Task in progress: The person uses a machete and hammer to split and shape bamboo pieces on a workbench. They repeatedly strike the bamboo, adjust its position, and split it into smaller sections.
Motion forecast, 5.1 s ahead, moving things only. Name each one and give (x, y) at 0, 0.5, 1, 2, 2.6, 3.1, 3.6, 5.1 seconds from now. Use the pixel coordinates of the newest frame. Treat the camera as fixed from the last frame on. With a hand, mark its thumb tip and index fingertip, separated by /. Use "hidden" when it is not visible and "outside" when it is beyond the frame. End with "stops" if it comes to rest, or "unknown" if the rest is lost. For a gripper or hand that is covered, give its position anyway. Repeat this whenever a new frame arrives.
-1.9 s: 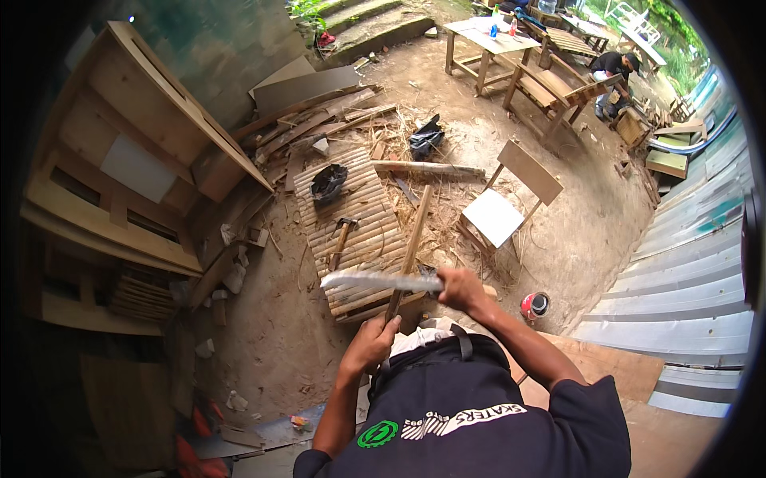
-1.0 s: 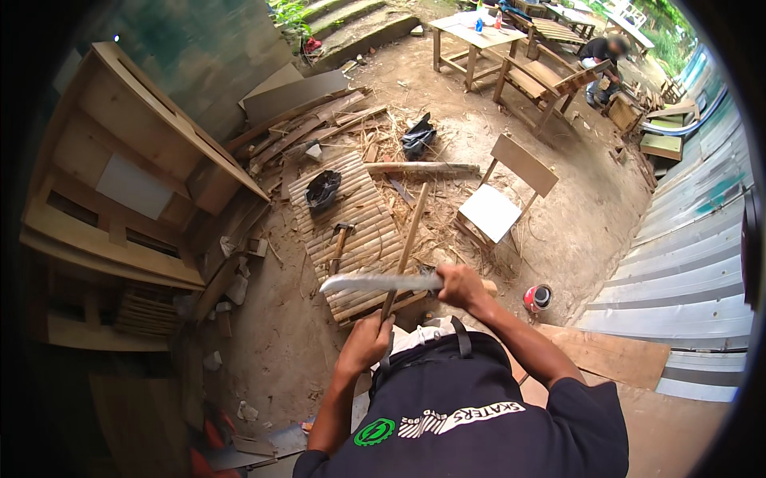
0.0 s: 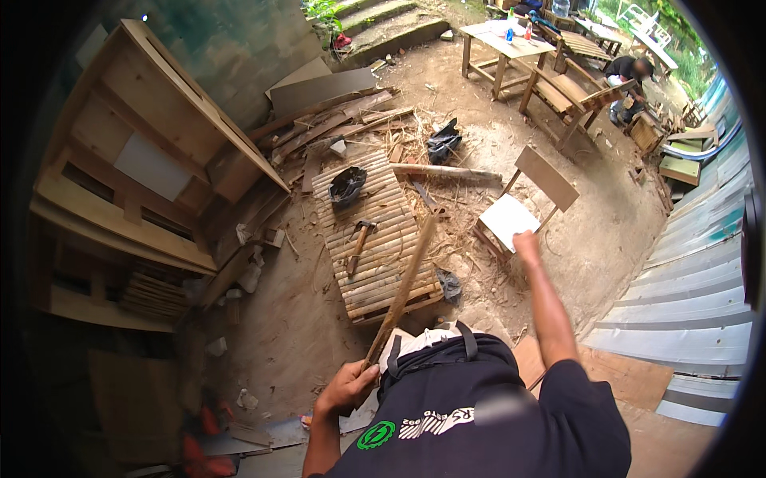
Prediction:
machete with wooden handle: (441, 256) (428, 266) (471, 234) (393, 297) (391, 253) (399, 237) (429, 243) (456, 210)
bamboo strip: (401, 296) (416, 257) (387, 276) (379, 266) (379, 281) (383, 271) (387, 284) (401, 298)
left hand: (378, 365)/(374, 379) (401, 322)/(394, 336) (376, 334)/(375, 349) (380, 322)/(385, 337) (384, 337)/(387, 352) (378, 338)/(380, 355) (394, 319)/(401, 312) (380, 360)/(375, 366)
right hand: (513, 235)/(518, 241) (457, 279)/(461, 275) (494, 266)/(494, 264) (430, 288)/(430, 279) (425, 251)/(427, 247) (442, 238)/(447, 234) (443, 263)/(450, 262) (476, 231)/(478, 232)

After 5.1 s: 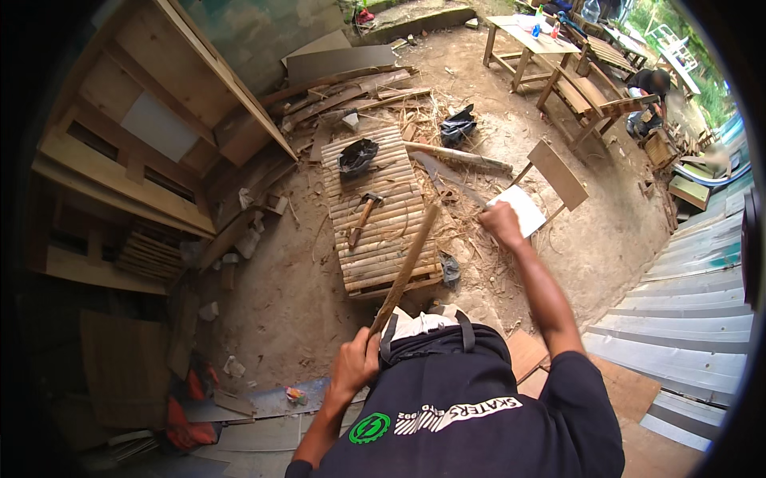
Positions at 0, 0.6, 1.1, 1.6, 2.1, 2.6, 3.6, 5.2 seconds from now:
machete with wooden handle: (467, 191) (393, 235) (460, 208) (468, 202) (402, 248) (469, 182) (452, 216) (318, 270)
bamboo strip: (405, 272) (296, 261) (374, 283) (418, 258) (397, 263) (405, 268) (402, 272) (317, 305)
left hand: (377, 335)/(371, 341) (348, 253)/(343, 245) (398, 265)/(415, 263) (386, 312)/(390, 326) (392, 298)/(394, 316) (380, 328)/(379, 343) (345, 327)/(345, 337) (320, 294)/(330, 302)
right hand: (485, 215)/(487, 216) (414, 267)/(419, 263) (439, 226)/(437, 234) (455, 209)/(454, 221) (439, 254)/(441, 251) (488, 203)/(489, 205) (430, 232)/(429, 242) (350, 270)/(361, 264)

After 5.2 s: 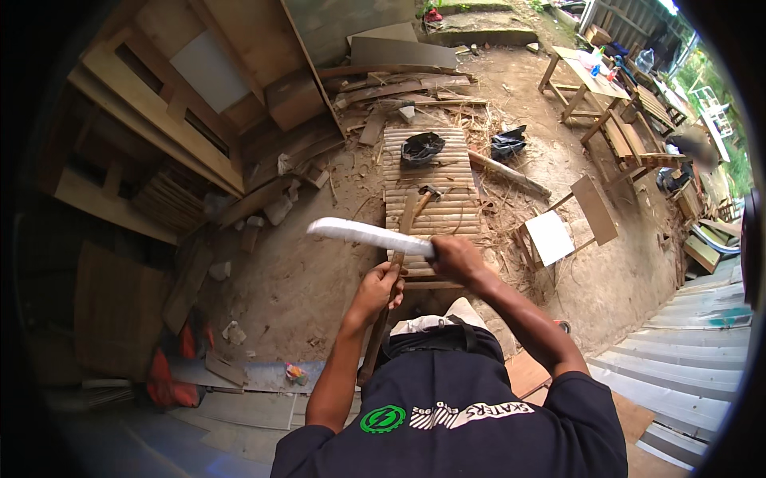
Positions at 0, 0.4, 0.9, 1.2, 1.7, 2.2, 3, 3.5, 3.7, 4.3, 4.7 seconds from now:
machete with wooden handle: (395, 241) (437, 225) (468, 181) (395, 263) (402, 253) (475, 240) (427, 202) (444, 190) (426, 193) (422, 225) (402, 249)
bamboo strip: (390, 277) (392, 281) (383, 284) (395, 282) (389, 291) (369, 276) (394, 266) (431, 253) (430, 237) (425, 241) (413, 239)
left hand: (397, 266)/(405, 276) (392, 278)/(398, 293) (383, 298)/(390, 311) (396, 288)/(397, 303) (388, 298)/(393, 309) (368, 272)/(381, 274) (407, 253)/(403, 246) (401, 303)/(425, 291) (411, 291)/(424, 295) (414, 297)/(412, 298) (402, 299)/(407, 303)
right hand: (430, 248)/(441, 244) (463, 227)/(466, 229) (488, 214)/(490, 215) (428, 270)/(431, 265) (442, 250)/(446, 251) (472, 259)/(479, 270) (420, 237)/(421, 215) (434, 223)/(441, 194) (442, 231)/(452, 197) (448, 252)/(449, 236) (443, 256)/(443, 244)

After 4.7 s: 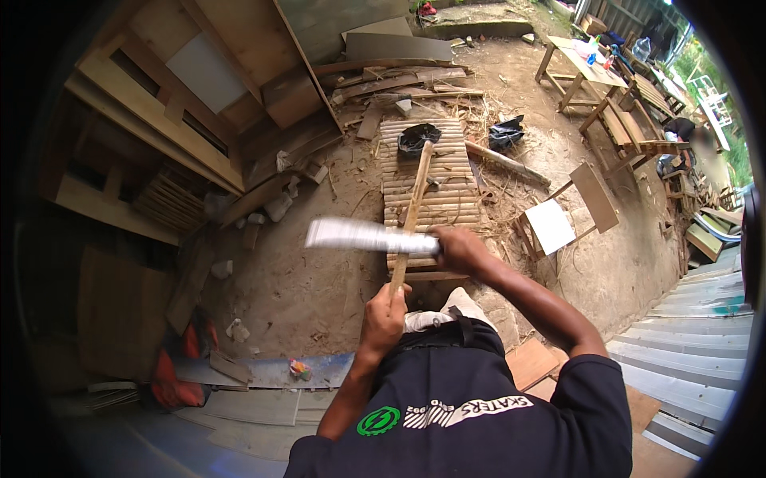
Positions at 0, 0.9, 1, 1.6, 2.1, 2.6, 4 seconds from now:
machete with wooden handle: (399, 241) (438, 201) (444, 196) (461, 269) (454, 240) (467, 212) (467, 212)
bamboo strip: (408, 229) (399, 217) (402, 218) (396, 261) (408, 252) (444, 271) (434, 289)
left hand: (398, 290)/(404, 295) (379, 275)/(398, 292) (381, 273)/(401, 288) (385, 308)/(389, 301) (409, 301)/(402, 293) (407, 305)/(407, 298) (438, 288)/(436, 287)
right hand: (440, 247)/(439, 235) (459, 234)/(460, 218) (456, 232)/(459, 218) (466, 292)/(483, 278) (463, 263)/(472, 245) (485, 238)/(479, 243) (471, 272)/(466, 275)

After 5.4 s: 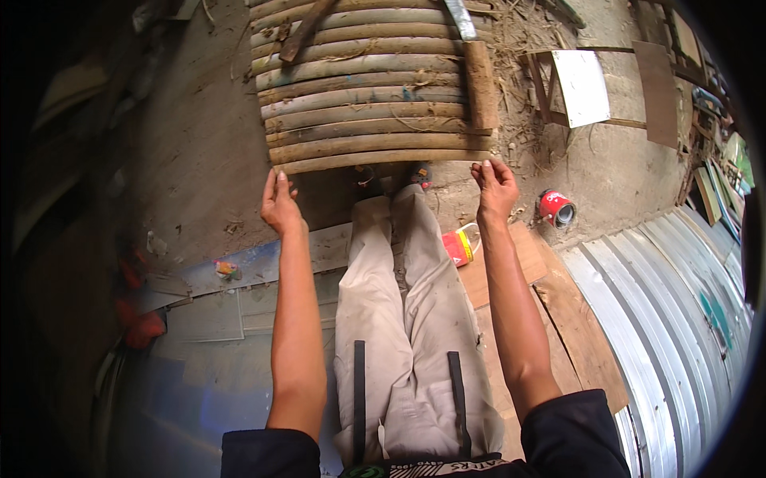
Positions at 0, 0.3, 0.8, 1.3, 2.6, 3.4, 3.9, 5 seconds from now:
left hand: (282, 173)/(275, 170) (282, 174)/(274, 169) (285, 177)/(274, 167) (283, 177)/(272, 169) (282, 173)/(281, 172) (352, 85)/(321, 63) (361, 94)/(327, 72) (360, 94)/(326, 73)
right hand: (487, 161)/(487, 159) (488, 160)/(489, 158) (481, 159)/(490, 155) (478, 162)/(495, 154) (475, 167)/(490, 162) (440, 69)/(468, 45) outside outside

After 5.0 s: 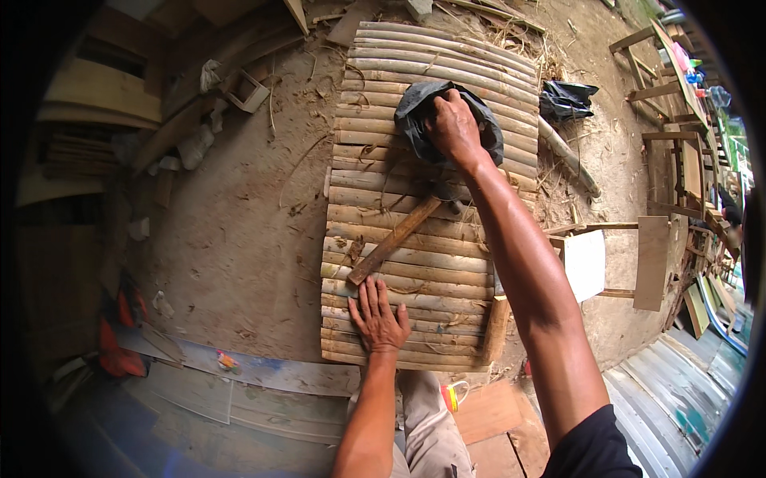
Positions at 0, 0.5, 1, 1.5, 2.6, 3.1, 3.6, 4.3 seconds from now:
small nail: hidden hidden hidden hidden hidden hidden (486, 292) (435, 343)
right hand: (429, 116)/(436, 109) (433, 120)/(439, 118) (452, 116)/(452, 124) (459, 121)/(459, 114) (464, 118)/(461, 113) (469, 109)/(468, 104) (491, 297)/(492, 288) (444, 349)/(443, 339)

